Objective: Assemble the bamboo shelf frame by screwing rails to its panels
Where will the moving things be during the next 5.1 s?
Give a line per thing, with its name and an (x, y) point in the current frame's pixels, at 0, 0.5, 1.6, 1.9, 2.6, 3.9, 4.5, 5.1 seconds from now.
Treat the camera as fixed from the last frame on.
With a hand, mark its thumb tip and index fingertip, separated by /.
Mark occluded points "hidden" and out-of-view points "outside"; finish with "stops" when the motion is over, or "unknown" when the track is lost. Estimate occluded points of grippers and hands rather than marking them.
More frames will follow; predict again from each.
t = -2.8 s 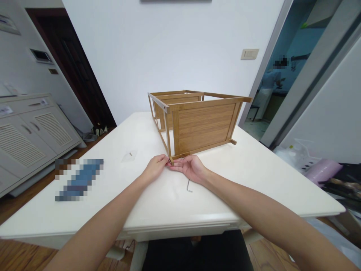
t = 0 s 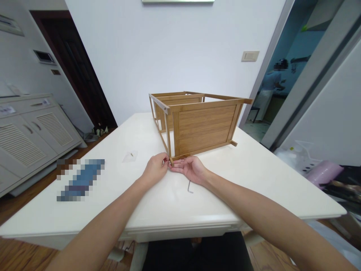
bamboo shelf frame: (195, 123) (195, 124) (194, 125) (193, 127) (190, 125) (204, 119) (199, 124) (200, 127)
small metal Allen key: (189, 187) (189, 187) (189, 187) (189, 187) (190, 187) (226, 162) (240, 159) (257, 147)
left hand: (166, 161)/(169, 163) (167, 160)/(169, 163) (170, 157)/(171, 151) (170, 158)/(172, 154) (170, 155)/(173, 154) (187, 137)/(184, 131) (184, 141)/(187, 141) (195, 152)/(200, 149)
right hand: (183, 165)/(177, 161) (182, 165)/(176, 162) (181, 163)/(176, 162) (180, 163)/(178, 163) (195, 186)/(191, 189) (233, 164)/(222, 161) (244, 159)/(238, 157) (257, 148)/(254, 149)

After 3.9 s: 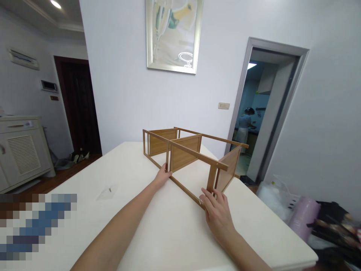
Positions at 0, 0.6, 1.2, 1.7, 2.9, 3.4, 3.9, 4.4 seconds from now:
bamboo shelf frame: (186, 154) (182, 159) (183, 161) (196, 168) (175, 166) (179, 166) (181, 168) (182, 168)
small metal Allen key: (202, 199) (215, 196) (230, 184) (248, 186) hidden (196, 164) (190, 162) (190, 161)
left hand: (171, 170)/(169, 164) (168, 175)/(171, 174) (177, 187)/(182, 184) (193, 200)/(196, 200) (172, 188)/(171, 196) (179, 191)/(178, 196) (186, 158)/(183, 155) (187, 159)/(184, 157)
right hand: (210, 202)/(200, 198) (219, 196)/(215, 194) (231, 185)/(229, 185) (250, 185)/(247, 185) unknown

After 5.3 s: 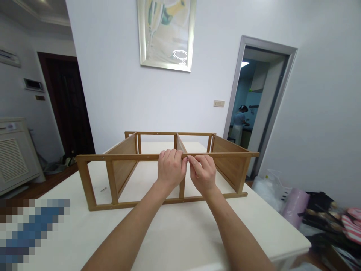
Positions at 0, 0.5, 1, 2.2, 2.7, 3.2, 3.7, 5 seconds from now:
bamboo shelf frame: (180, 166) (180, 166) (180, 166) (180, 166) (181, 167) (180, 167) (178, 164) (154, 173)
small metal Allen key: (187, 158) (188, 158) (190, 160) (190, 160) (188, 160) (184, 172) (170, 188) (103, 159)
left hand: (184, 157)/(183, 156) (184, 157)/(183, 157) (188, 157)/(183, 156) (186, 157)/(183, 157) (184, 163)/(184, 154) (177, 199)/(176, 200) (169, 186)/(168, 190) (99, 159)/(107, 161)
right hand: (192, 161)/(188, 158) (192, 160)/(191, 158) (194, 163)/(194, 163) (193, 163)/(193, 165) (192, 163)/(189, 162) (188, 176)/(186, 175) (175, 190)/(171, 189) (108, 155)/(106, 159)

